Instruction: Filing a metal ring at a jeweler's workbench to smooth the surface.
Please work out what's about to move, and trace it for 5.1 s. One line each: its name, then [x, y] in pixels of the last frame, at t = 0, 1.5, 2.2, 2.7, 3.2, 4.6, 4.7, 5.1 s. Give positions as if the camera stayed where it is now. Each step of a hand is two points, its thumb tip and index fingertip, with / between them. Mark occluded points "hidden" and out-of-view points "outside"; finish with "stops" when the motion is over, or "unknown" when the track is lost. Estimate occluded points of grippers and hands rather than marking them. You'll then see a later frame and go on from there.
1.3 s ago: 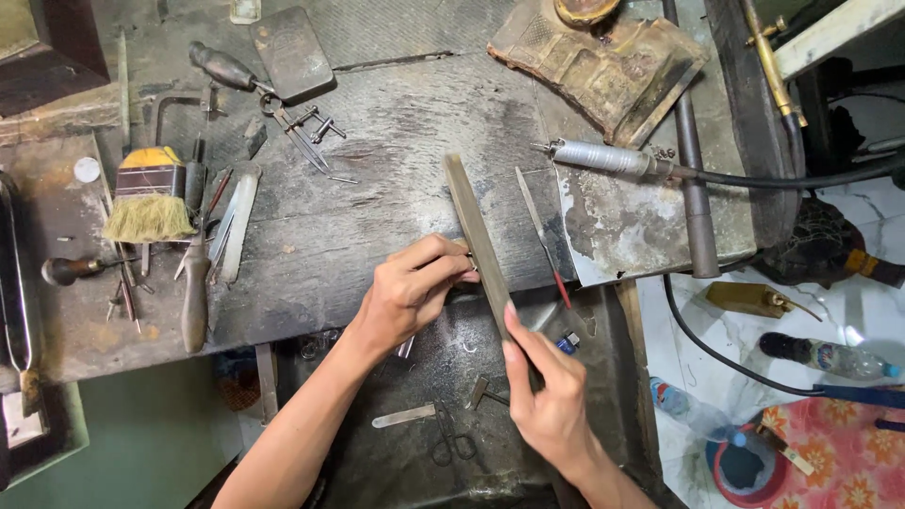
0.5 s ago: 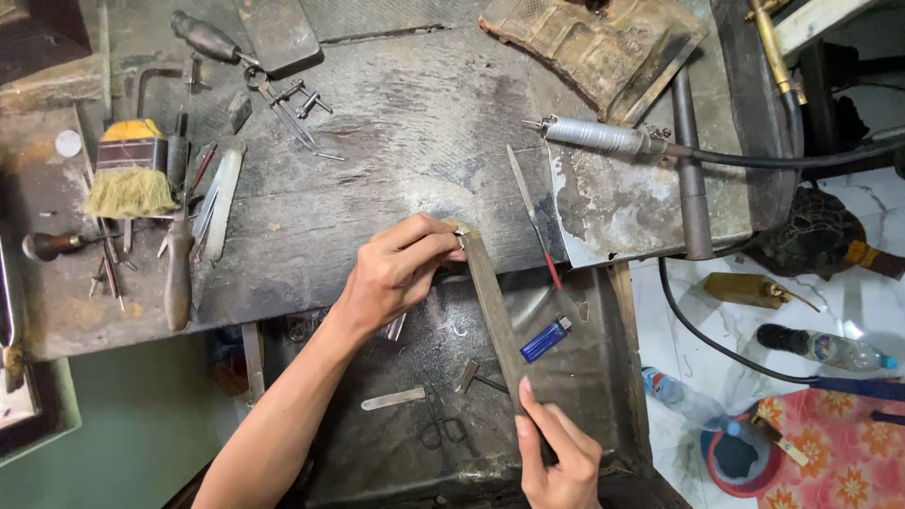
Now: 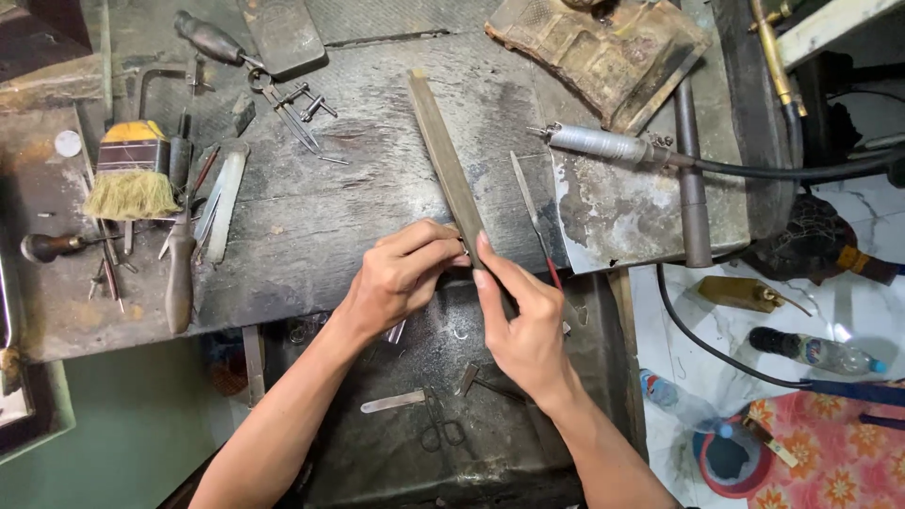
large flat metal file: [455, 184] [512, 348] [499, 264] [488, 272] [507, 253] [483, 258] [458, 192] [512, 301]
left hand: [453, 247]/[465, 256] [459, 262]/[463, 253] [461, 250]/[466, 259] [454, 248]/[466, 259] [456, 265]/[465, 254] [456, 264]/[464, 253] [456, 249]/[469, 260] [458, 252]/[465, 261]
right hand: [480, 274]/[471, 247] [533, 439]/[531, 404] [515, 352]/[508, 322] [506, 346]/[499, 321] [524, 349]/[527, 309] [495, 337]/[495, 304] [486, 283]/[477, 255] [526, 384]/[522, 355]

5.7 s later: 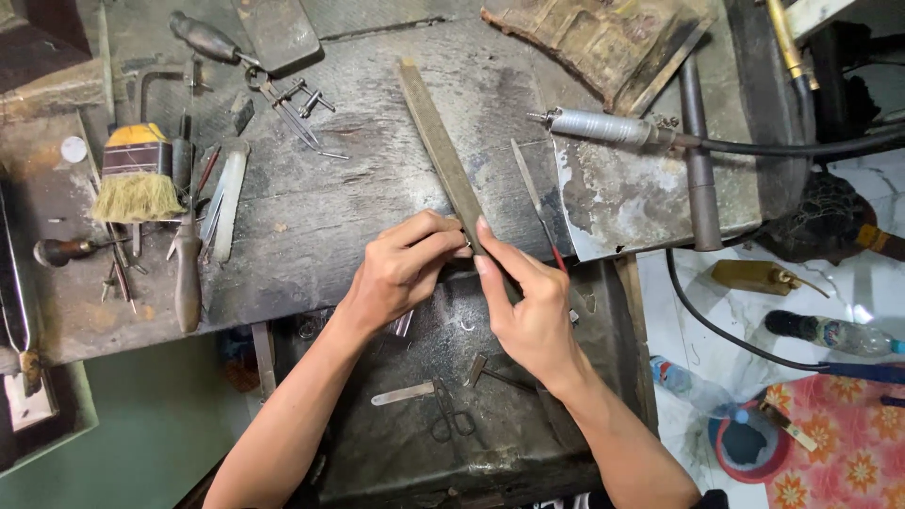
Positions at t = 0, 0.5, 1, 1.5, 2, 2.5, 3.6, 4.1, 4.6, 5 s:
large flat metal file: [450, 170] [518, 335] [447, 164] [513, 335] [450, 171] [510, 329] [463, 190] [519, 336] [451, 178] [517, 315]
left hand: [456, 239]/[465, 248] [452, 249]/[464, 239] [451, 257]/[462, 243] [453, 249]/[462, 239] [453, 238]/[465, 249] [456, 236]/[468, 247] [456, 254]/[461, 245] [458, 252]/[461, 245] [455, 240]/[464, 247] [461, 255]/[459, 244]
right hand: [480, 259]/[470, 232] [529, 412]/[534, 378] [481, 262]/[476, 227] [534, 418]/[534, 385] [482, 262]/[473, 233] [527, 399]/[521, 370] [488, 285]/[487, 251] [529, 412]/[534, 380] [488, 267]/[476, 241] [527, 395]/[534, 360]

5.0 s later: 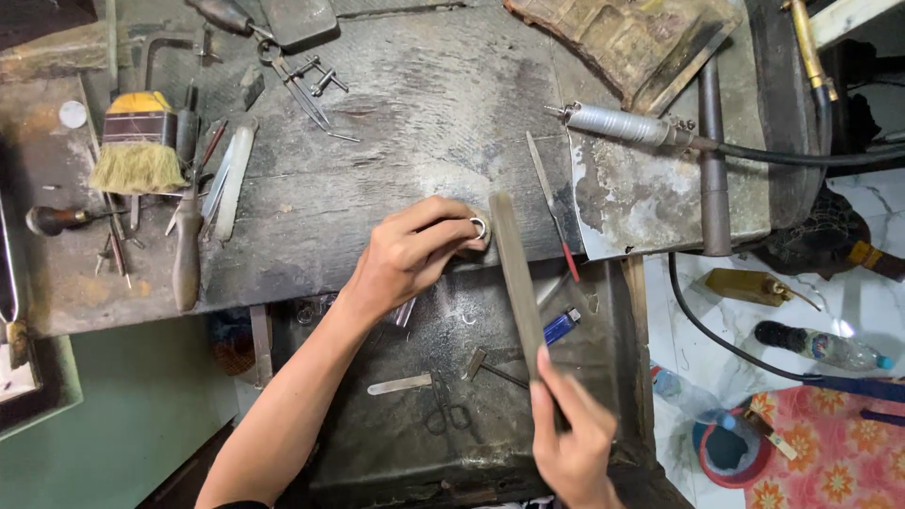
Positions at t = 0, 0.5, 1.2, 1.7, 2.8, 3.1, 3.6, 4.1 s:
large flat metal file: [525, 308] [463, 158] [511, 302] [509, 228] [528, 338] [502, 270] [517, 259] [468, 167]
right hand: [530, 389]/[540, 355] [495, 260]/[494, 220] [522, 377]/[527, 343] [525, 316]/[518, 285] [539, 412]/[545, 378] [512, 342]/[513, 308] [523, 348]/[529, 313] [494, 262]/[485, 238]

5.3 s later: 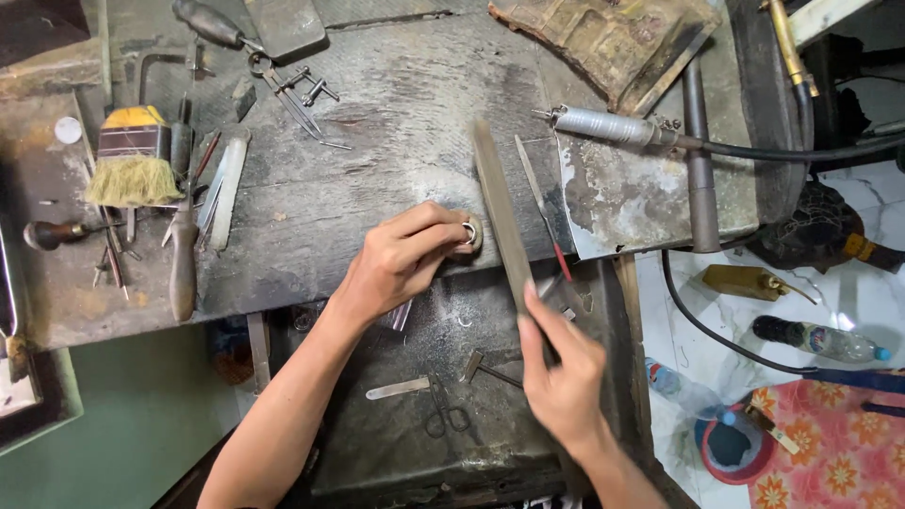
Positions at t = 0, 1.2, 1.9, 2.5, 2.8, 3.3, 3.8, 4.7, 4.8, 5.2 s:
large flat metal file: [509, 240] [516, 342] [519, 262] [451, 169] [508, 305] [454, 160] [507, 327] [497, 294] [477, 212] [509, 287]
right hand: [519, 327]/[524, 293] [525, 416]/[530, 386] [532, 349]/[528, 318] [489, 256]/[478, 228] [520, 384]/[526, 349] [483, 261]/[483, 229] [515, 402]/[520, 367] [502, 364]/[508, 330] [487, 303]/[491, 266] [512, 375]/[523, 337]

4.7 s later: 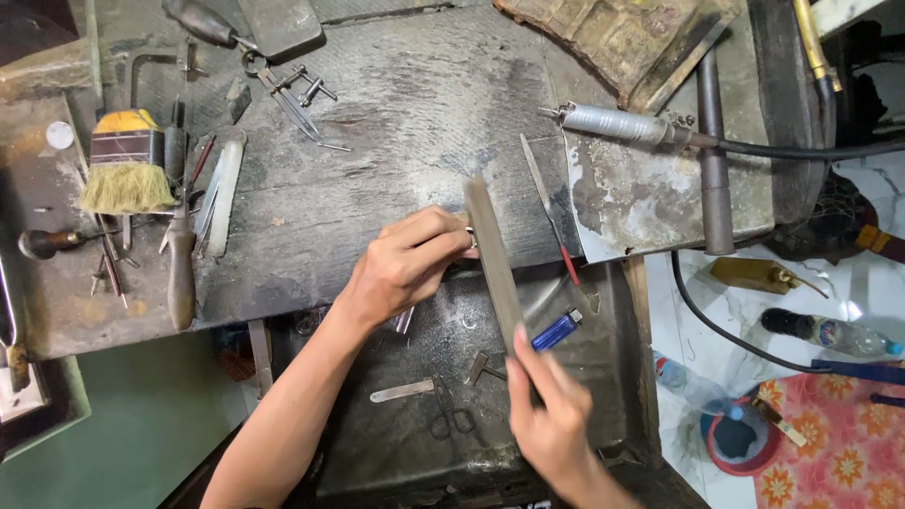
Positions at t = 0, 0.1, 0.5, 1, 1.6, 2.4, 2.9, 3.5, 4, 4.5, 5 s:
large flat metal file: [505, 296] [485, 213] [518, 289] [482, 189] [531, 328] [532, 335] stops
silver metal ring: [471, 238] [472, 238] [473, 238] [474, 239] [467, 241] [459, 295] [451, 302] [453, 295] [449, 296] [453, 293] [457, 301]
left hand: [471, 252]/[475, 241] [469, 252]/[473, 243] [461, 251]/[473, 242] [468, 238]/[476, 248] [471, 256]/[465, 222] [456, 299]/[446, 268] [454, 306]/[448, 277] [456, 311]/[444, 288] [455, 304]/[450, 290] [453, 297]/[447, 274] [460, 313]/[459, 305]
right hand: [510, 367]/[516, 333] [495, 305]/[499, 268] [521, 379]/[532, 341] [499, 281]/[495, 253] [526, 371]/[553, 331] [491, 312]/[487, 321] unknown

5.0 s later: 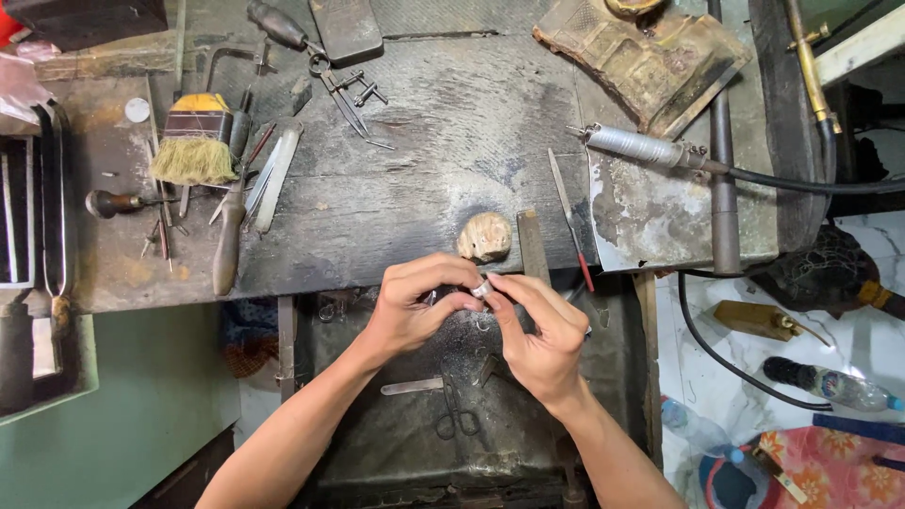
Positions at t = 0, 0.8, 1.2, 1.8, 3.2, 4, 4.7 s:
large flat metal file: [544, 329] [544, 329] [548, 328] [543, 331] [539, 339] [533, 209] [492, 142]
silver metal ring: [481, 288] [499, 251] [503, 234] stops
left hand: [483, 300]/[481, 293] [496, 267]/[494, 252] [502, 250]/[502, 237] [498, 246]/[498, 237] [488, 245]/[500, 235] [493, 239]/[501, 242] [486, 250]/[497, 239]
right hand: [491, 288]/[488, 282] [557, 384]/[572, 360] [533, 407]/[559, 365] [545, 415]/[552, 377] [540, 419]/[547, 385] [537, 313]/[537, 280] [511, 256]/[512, 216]

